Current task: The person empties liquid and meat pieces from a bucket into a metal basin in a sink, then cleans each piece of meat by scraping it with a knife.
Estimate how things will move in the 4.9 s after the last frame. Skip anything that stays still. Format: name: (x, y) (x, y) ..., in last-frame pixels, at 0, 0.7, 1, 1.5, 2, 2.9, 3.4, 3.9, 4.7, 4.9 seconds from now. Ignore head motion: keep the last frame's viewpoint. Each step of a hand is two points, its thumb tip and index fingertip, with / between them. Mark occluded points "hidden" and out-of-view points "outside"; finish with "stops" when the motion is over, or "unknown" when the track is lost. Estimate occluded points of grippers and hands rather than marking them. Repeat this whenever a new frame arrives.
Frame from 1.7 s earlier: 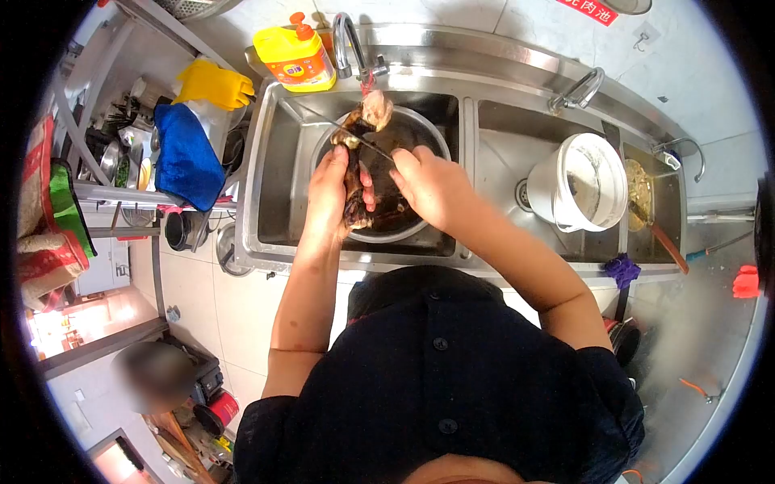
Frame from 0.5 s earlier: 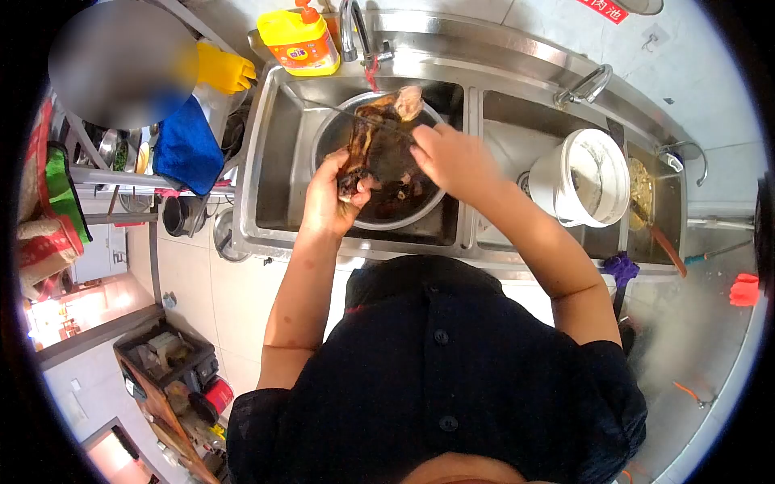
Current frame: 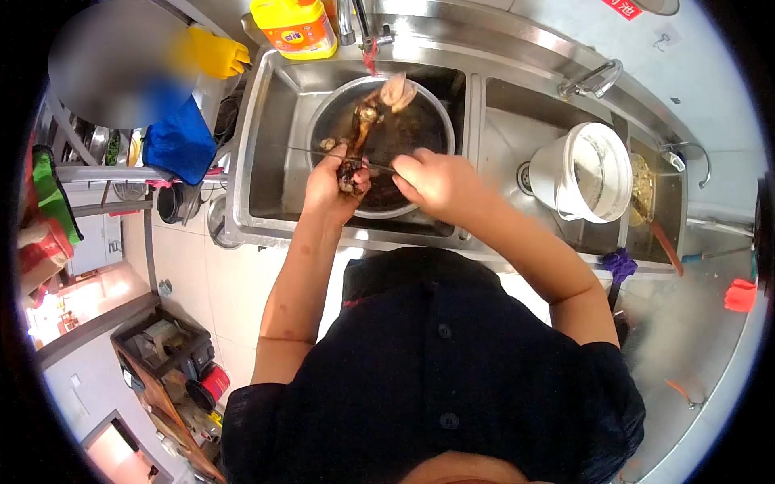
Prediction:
long dark kitchen knife: (363, 163) (444, 123) (431, 127) (377, 124) (346, 148) (348, 151) (371, 116) (359, 114) (370, 106) (373, 104)
charred animal trotter: (364, 127) (404, 132) (404, 132) (404, 132) (404, 132) (404, 132) hidden hidden hidden hidden
left hand: (342, 144)/(355, 147) (349, 135)/(343, 129) (355, 151)/(351, 141) (353, 143)/(343, 139) (348, 166)/(333, 153) (340, 160)/(329, 127) (343, 163)/(342, 131) (353, 161)/(327, 133) (318, 153)/(337, 147) (294, 144)/(342, 145)
right hand: (404, 178)/(412, 170) (451, 150)/(456, 145) (439, 144)/(444, 139) (412, 152)/(413, 138) (396, 150)/(395, 142) (397, 163)/(402, 153) (398, 137)/(407, 129) (412, 149)/(420, 143) (391, 152)/(401, 147) (390, 153)/(401, 147)

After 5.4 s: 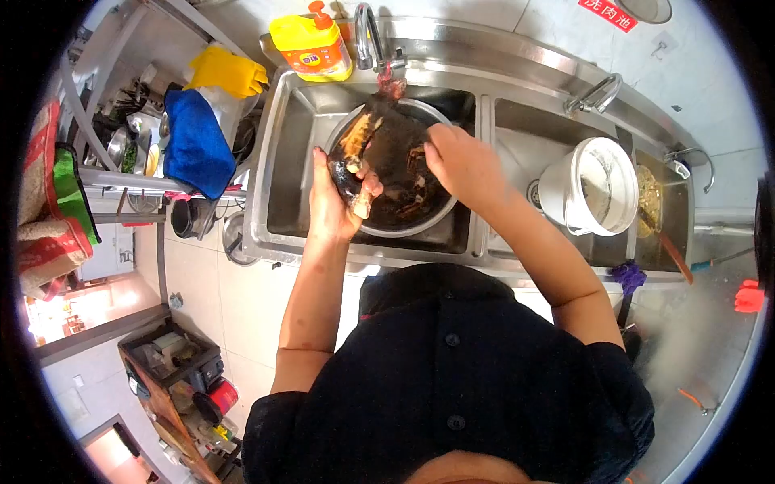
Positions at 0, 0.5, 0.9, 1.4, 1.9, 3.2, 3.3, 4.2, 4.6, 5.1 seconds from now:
long dark kitchen knife: (397, 122) (368, 165) (406, 142) (446, 120) (455, 110) (385, 162) (379, 167) (378, 171) (378, 172) hidden
charred animal trotter: (357, 140) (365, 140) (364, 145) (372, 155) (383, 153) (388, 163) (380, 158) (376, 156) (368, 153) (367, 154)
left hand: (314, 149)/(363, 149) (319, 148)/(365, 150) (321, 148)/(364, 152) (369, 165)/(383, 140) (361, 168)/(321, 135) (393, 191)/(372, 162) (388, 187)/(366, 161) (390, 182)/(366, 165) (381, 176)/(364, 164) (359, 163)/(377, 153)
right hand: (422, 154)/(431, 151) (407, 186)/(416, 177) (421, 164)/(432, 158) (440, 129)/(429, 130) (435, 124)/(437, 124) (429, 162)/(430, 157) (425, 179)/(424, 172) (427, 168)/(430, 162) (416, 186)/(421, 176) (416, 161)/(425, 154)

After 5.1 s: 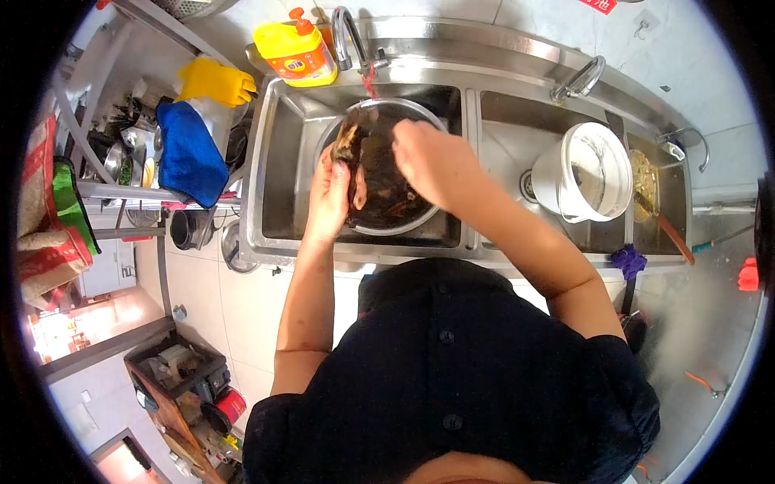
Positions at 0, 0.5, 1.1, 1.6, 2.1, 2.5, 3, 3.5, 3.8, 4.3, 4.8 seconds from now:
long dark kitchen knife: hidden hidden (380, 127) (371, 129) (390, 134) (402, 138) (437, 133) (424, 134) (420, 139) (348, 132) (340, 168)
charred animal trotter: (348, 151) (360, 161) (360, 159) (367, 156) (362, 153) (369, 189) hidden hidden hidden hidden hidden
charred animal trotter: hidden hidden hidden hidden hidden hidden hidden (376, 194) (364, 172) (341, 143) (348, 126)
left hand: (339, 160)/(358, 149) (338, 144)/(362, 154) (339, 147)/(364, 163) (358, 155)/(375, 152) (344, 154)/(359, 162) (360, 182)/(370, 193) (359, 173)/(345, 165) (371, 202)/(363, 201) (366, 192)/(361, 185) (344, 182)/(342, 164) (343, 171)/(337, 154)
right hand: (396, 154)/(404, 146) (402, 145)/(406, 139) (412, 155)/(413, 145) (410, 157)/(413, 148) (404, 172)/(406, 162) (424, 171)/(431, 169) (448, 158)/(453, 156) (437, 164)/(445, 162) (438, 171)/(445, 167) (382, 159)/(383, 151) (380, 174)/(381, 169)

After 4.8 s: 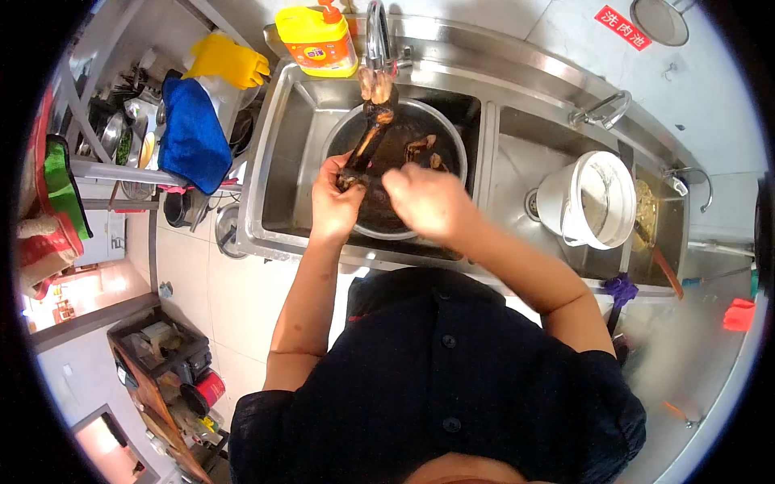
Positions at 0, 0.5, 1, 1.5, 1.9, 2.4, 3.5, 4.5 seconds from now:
long dark kitchen knife: (361, 175) (364, 175) (366, 174) (369, 173) (403, 125) (377, 169) (421, 104) hidden
charred animal trotter: (372, 131) (364, 130) (367, 138) (374, 129) (367, 129) (369, 130) (397, 164) (387, 160)
left hand: (361, 177)/(356, 158) (362, 179)/(357, 154) (363, 184)/(358, 158) (323, 153)/(357, 148) (318, 153)/(351, 151) (338, 154)/(361, 155) (351, 167)/(359, 162) (388, 174)/(374, 156)
right hand: (402, 188)/(404, 182) (419, 177)/(422, 171) (420, 174)/(423, 168) (413, 194)/(418, 186) (426, 176)/(431, 170) (421, 188)/(428, 182) (451, 138)/(458, 137) (427, 152)/(436, 150)

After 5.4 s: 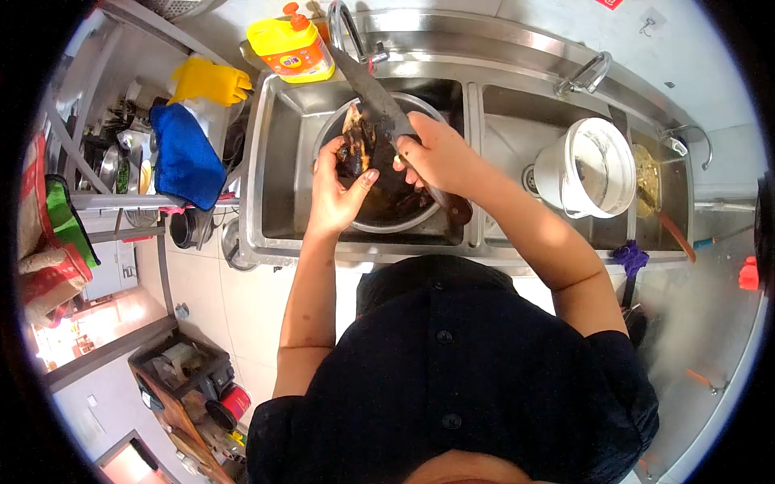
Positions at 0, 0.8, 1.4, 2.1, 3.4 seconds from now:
long dark kitchen knife: (387, 115) (388, 127) (379, 120) (368, 112) (382, 133)
charred animal trotter: (356, 145) (354, 149) (353, 139) (352, 143) (338, 125)
left hand: (376, 172)/(347, 142) (373, 172)/(345, 139) (362, 161)/(349, 135) (341, 159)/(356, 139) (362, 151)/(331, 122)
right hand: (399, 141)/(403, 144) (403, 156)/(408, 153) (404, 158)/(411, 152) (403, 154)/(410, 146) (398, 171)/(409, 167)

